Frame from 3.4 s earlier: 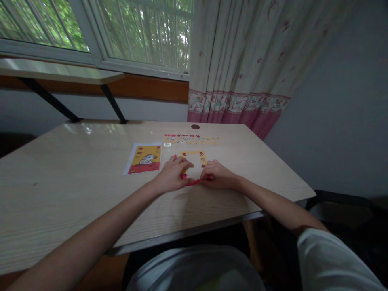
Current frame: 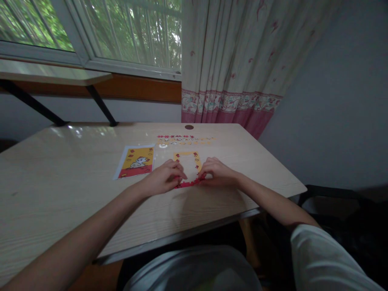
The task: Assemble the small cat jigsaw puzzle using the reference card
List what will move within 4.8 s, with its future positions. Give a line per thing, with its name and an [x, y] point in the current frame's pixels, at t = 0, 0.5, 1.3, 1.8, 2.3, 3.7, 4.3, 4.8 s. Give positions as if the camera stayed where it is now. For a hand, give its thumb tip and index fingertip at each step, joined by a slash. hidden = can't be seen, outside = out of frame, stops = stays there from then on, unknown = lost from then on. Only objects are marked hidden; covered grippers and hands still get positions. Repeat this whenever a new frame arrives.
left hand: [180, 180]/[187, 181] [186, 189]/[197, 186] [191, 192]/[200, 187] [190, 190]/[197, 186] [181, 179]/[179, 160] [188, 191]/[200, 187] [178, 170]/[179, 159] [177, 173]/[180, 161]
right hand: [200, 184]/[200, 180] [203, 185]/[201, 178] [204, 184]/[200, 183] [201, 184]/[200, 184] [199, 181]/[195, 160] [200, 179]/[194, 162] [199, 172]/[195, 156] [199, 174]/[195, 158]

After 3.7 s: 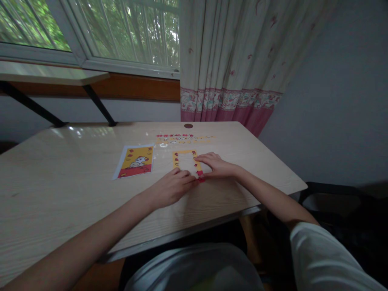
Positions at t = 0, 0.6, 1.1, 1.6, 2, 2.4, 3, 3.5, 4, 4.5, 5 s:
left hand: [188, 190]/[200, 186] [177, 169]/[179, 158] [177, 172]/[180, 160] [178, 174]/[180, 166] [177, 172]/[179, 163] [180, 162]/[180, 155] [163, 157]/[164, 152] [130, 156]/[130, 152] [127, 156]/[130, 151] [126, 156]/[129, 153] [124, 156]/[126, 152]
right hand: [200, 178]/[194, 161] [199, 171]/[195, 155] [199, 172]/[194, 156] [199, 172]/[194, 160] [199, 171]/[194, 159] [196, 161]/[193, 153] stops

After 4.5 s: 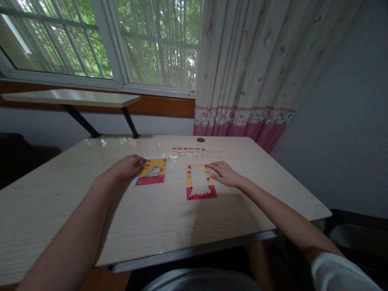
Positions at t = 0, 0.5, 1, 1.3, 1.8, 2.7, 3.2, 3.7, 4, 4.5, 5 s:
yellow puzzle piece: hidden hidden hidden hidden hidden [205, 157] [197, 165] [194, 163] [194, 162] [193, 167] [193, 167]
left hand: [144, 166]/[146, 163] [142, 165]/[144, 161] [142, 165]/[143, 162] [143, 165]/[144, 161] [172, 168]/[174, 166] [184, 173]/[186, 173] [192, 167]/[195, 168] [191, 163]/[191, 166] [190, 163]/[191, 166] [185, 167]/[187, 168] [184, 168]/[188, 168]
right hand: [210, 176]/[207, 166] [209, 176]/[206, 166] [209, 176]/[206, 166] [209, 176]/[206, 166] [211, 158]/[210, 156] [207, 159]/[206, 157] [198, 164]/[194, 164] [196, 164]/[196, 160] [196, 163]/[196, 160] [195, 169]/[195, 167] [195, 169]/[195, 167]

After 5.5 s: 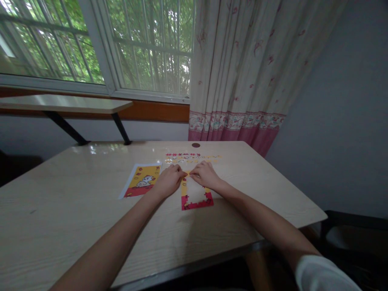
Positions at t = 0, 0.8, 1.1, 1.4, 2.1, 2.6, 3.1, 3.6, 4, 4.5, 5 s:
yellow puzzle piece: [189, 175] [188, 175] [187, 174] [188, 174] [188, 173] [197, 162] [212, 161] [204, 162] stops
right hand: [191, 176]/[190, 175] [191, 175]/[190, 174] [188, 175]/[188, 174] [188, 176]/[188, 174] [188, 176]/[191, 177] [197, 161]/[197, 165] [214, 158]/[214, 161] [205, 163]/[205, 163] [207, 156]/[205, 156] [210, 158]/[209, 156] [208, 158]/[205, 154]

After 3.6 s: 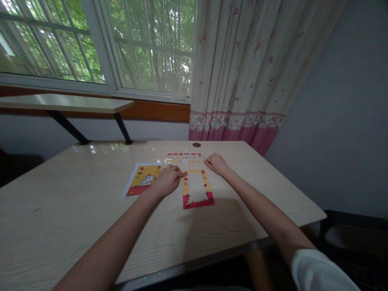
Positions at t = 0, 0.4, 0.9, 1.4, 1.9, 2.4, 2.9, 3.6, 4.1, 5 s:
yellow puzzle piece: hidden hidden [209, 156] [207, 154] [193, 170] [193, 171] [190, 172] stops
left hand: [180, 176]/[187, 175] [180, 176]/[187, 175] [181, 176]/[187, 175] [180, 177]/[187, 174] [187, 172]/[189, 174] [190, 172]/[190, 176] [181, 177]/[183, 172] [183, 178]/[183, 173] [184, 178]/[183, 173] [186, 179]/[189, 175]
right hand: [205, 163]/[205, 163] [207, 156]/[205, 156] [211, 157]/[209, 156] [209, 157]/[206, 154] [195, 172]/[193, 167] [193, 173]/[193, 169] [192, 172]/[192, 169] [190, 175]/[190, 172] [189, 176]/[188, 176] [205, 178]/[202, 171]

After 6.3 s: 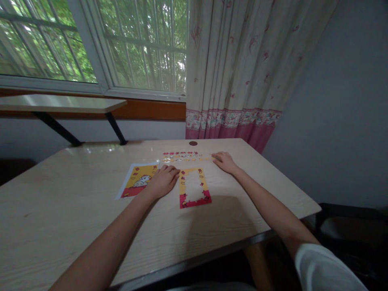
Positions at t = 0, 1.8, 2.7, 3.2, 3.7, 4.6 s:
yellow puzzle piece: [213, 158] [196, 165] [197, 165] [193, 171] stops
left hand: [179, 175]/[181, 172] [185, 169]/[184, 170] [179, 170]/[181, 171] [178, 174]/[182, 173] [183, 176]/[190, 175] [183, 177]/[189, 175]
right hand: [214, 160]/[212, 156] [195, 165]/[194, 165] [197, 165]/[197, 165] [195, 171]/[195, 171] [196, 173]/[196, 173] [195, 175]/[194, 174]

